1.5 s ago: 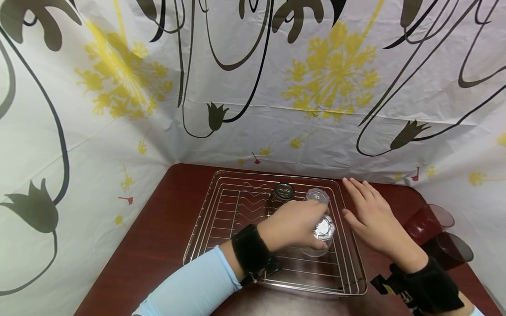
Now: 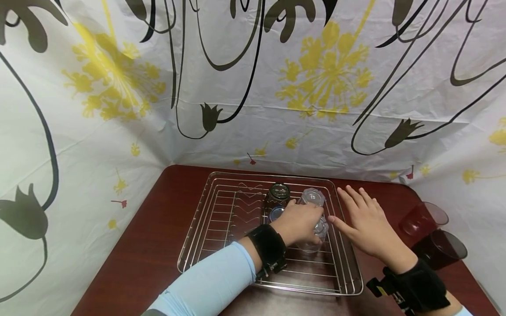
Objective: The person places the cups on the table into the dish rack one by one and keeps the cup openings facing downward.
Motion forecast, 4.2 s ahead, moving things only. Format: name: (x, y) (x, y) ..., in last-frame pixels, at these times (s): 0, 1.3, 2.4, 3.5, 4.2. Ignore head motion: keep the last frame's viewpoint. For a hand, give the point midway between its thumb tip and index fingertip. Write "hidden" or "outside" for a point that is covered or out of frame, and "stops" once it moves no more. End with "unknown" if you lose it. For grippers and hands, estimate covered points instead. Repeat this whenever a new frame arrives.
left hand: (325, 231) (310, 219) (271, 217) (268, 220) unknown
right hand: (338, 204) (334, 208) (329, 214) (373, 210) (411, 217)

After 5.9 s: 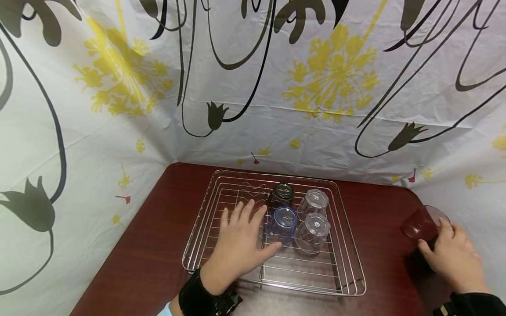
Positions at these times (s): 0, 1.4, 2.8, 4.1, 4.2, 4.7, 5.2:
dark smoky plastic cup: (421, 258) (425, 251) (375, 241) (315, 235) (310, 237) (299, 242) (296, 243)
right hand: (440, 231) (434, 234) (378, 216) (317, 224) (312, 227) (301, 233) (299, 237)

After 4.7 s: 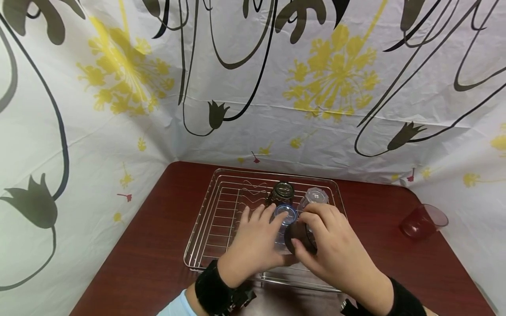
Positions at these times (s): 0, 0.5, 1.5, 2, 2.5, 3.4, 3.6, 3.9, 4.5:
dark smoky plastic cup: (300, 237) (298, 238) (296, 235) (292, 229) (291, 228) (284, 226) (279, 224) (268, 215) (242, 193)
left hand: (296, 236) (298, 237) (291, 239) (287, 230) (294, 227) (295, 227) (289, 222) (278, 211) (247, 184)
right hand: (302, 230) (300, 233) (301, 236) (299, 233) (300, 231) (298, 232) (305, 225) (316, 220) (328, 212)

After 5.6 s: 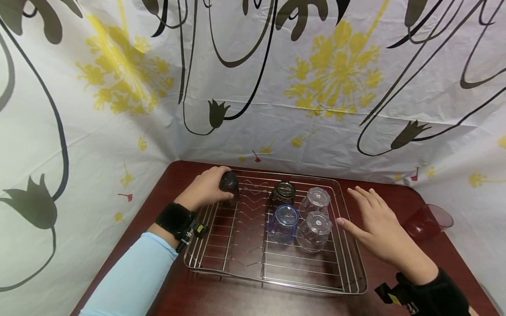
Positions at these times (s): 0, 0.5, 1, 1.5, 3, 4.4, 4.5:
left hand: (235, 182) (235, 182) (234, 183) (234, 181) (254, 207) unknown
right hand: (348, 204) (352, 206) (356, 208) (354, 213) (350, 214) (374, 210) (378, 211)

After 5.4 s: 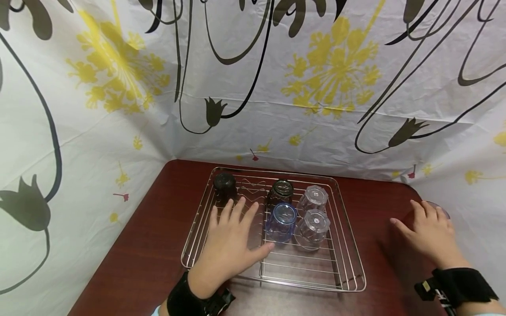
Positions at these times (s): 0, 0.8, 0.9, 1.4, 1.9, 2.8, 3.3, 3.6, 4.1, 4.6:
translucent red plastic cup: (419, 215) (419, 215) (419, 215) (419, 215) (418, 216) (420, 217) (419, 211) (415, 211) (411, 215) (382, 221)
right hand: (408, 209) (429, 208) (429, 208) (431, 208) (431, 208) (434, 206) (424, 199) (416, 197) (400, 198) (371, 206)

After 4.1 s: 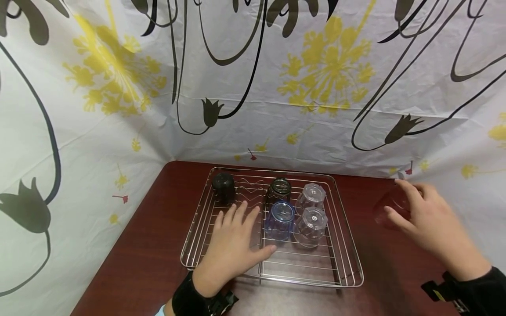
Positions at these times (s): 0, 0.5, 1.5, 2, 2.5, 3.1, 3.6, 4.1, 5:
translucent red plastic cup: (394, 205) (367, 211) (319, 221) (306, 224) (295, 235) (287, 245) (286, 246) (284, 244) (280, 239)
right hand: (396, 194) (366, 203) (319, 216) (300, 223) (289, 232) (283, 242) (285, 244) (292, 241) (289, 241)

